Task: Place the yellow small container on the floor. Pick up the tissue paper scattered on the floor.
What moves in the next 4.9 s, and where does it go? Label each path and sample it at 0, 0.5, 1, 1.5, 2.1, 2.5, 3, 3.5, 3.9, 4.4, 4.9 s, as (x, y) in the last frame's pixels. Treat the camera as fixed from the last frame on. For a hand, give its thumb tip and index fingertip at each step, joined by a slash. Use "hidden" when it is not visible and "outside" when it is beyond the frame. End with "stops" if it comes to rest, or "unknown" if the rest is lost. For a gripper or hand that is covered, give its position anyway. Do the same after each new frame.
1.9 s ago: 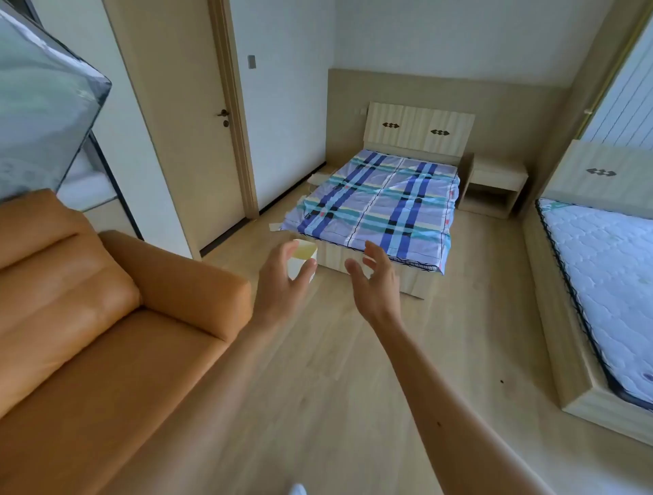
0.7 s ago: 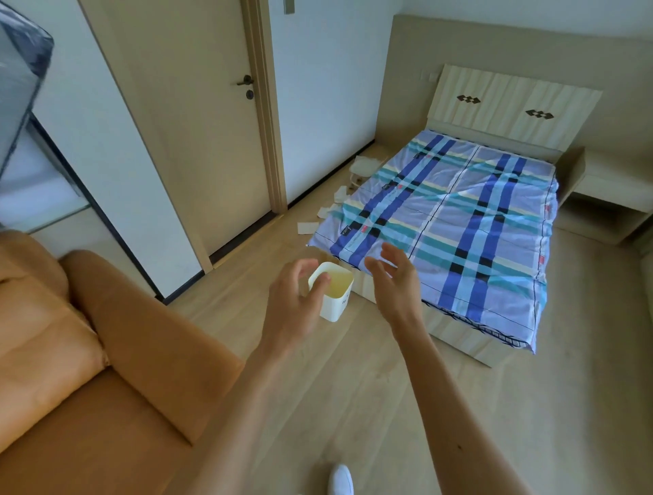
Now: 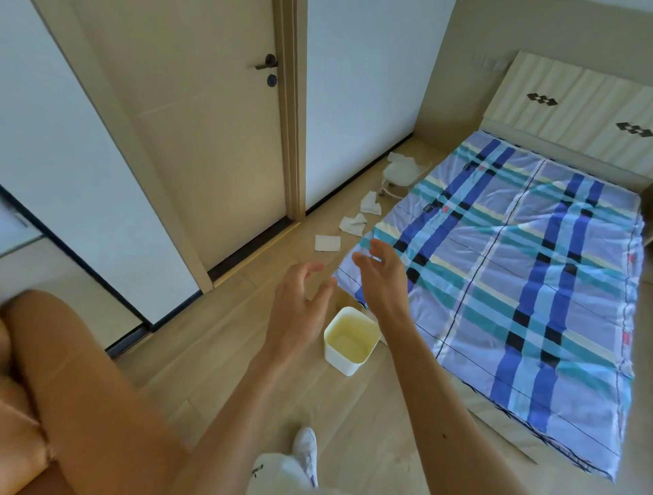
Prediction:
white tissue paper: (328, 243) (328, 243) (328, 243) (328, 243) (328, 243) (328, 243) (331, 245) (351, 207) (366, 181) (362, 178) (363, 185)
left hand: (330, 275)/(325, 262) (313, 179)/(312, 175) (323, 124)/(322, 126) (353, 112)/(354, 117) (356, 161)/(357, 163) (336, 223)/(340, 222) (326, 247)/(332, 247) (351, 209)/(351, 210) (367, 182)/(366, 185) (362, 177)/(361, 177) (361, 187)/(363, 185)
right hand: (358, 253)/(372, 239) (329, 169)/(341, 166) (340, 126)/(348, 130) (360, 119)/(370, 124) (356, 175)/(362, 177) (356, 213)/(361, 212) (349, 225)/(357, 221) (357, 213)/(356, 213) (368, 185)/(365, 186) (373, 188)/(376, 186) (373, 204)/(371, 198)

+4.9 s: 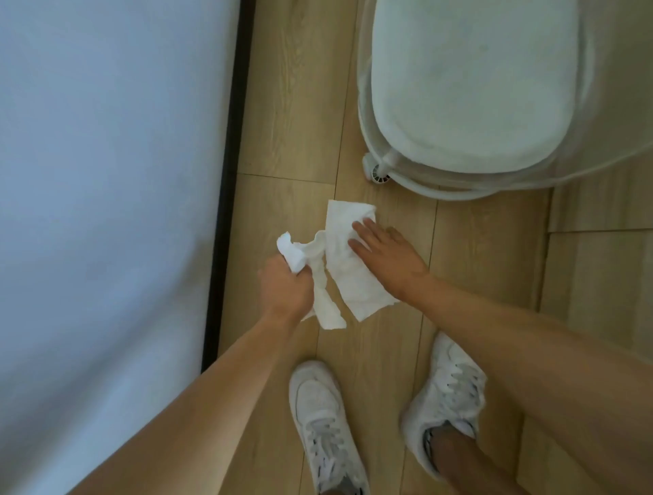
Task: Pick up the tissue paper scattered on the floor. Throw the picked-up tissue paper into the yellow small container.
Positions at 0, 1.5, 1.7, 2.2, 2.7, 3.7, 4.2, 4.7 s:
white tissue paper: (311, 270) hidden outside outside outside hidden hidden hidden

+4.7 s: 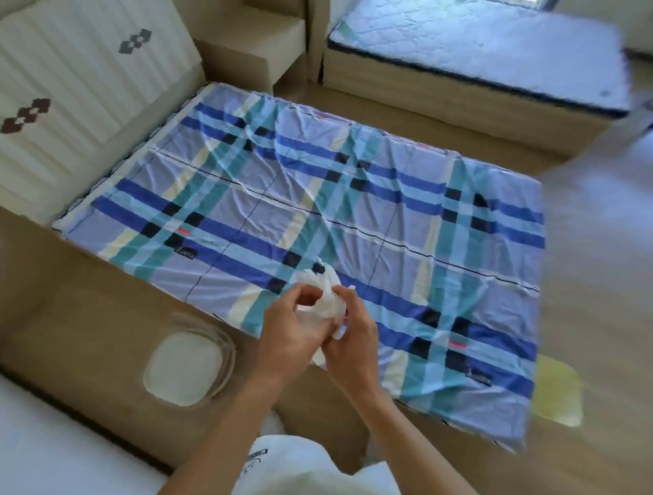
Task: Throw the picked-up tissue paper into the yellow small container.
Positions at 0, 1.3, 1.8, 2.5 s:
white tissue paper: (319, 301) outside outside (562, 391)
left hand: (344, 318)/(331, 298) outside outside (566, 396)/(543, 389)
right hand: (321, 322)/(331, 289) outside outside (626, 397)/(614, 382)

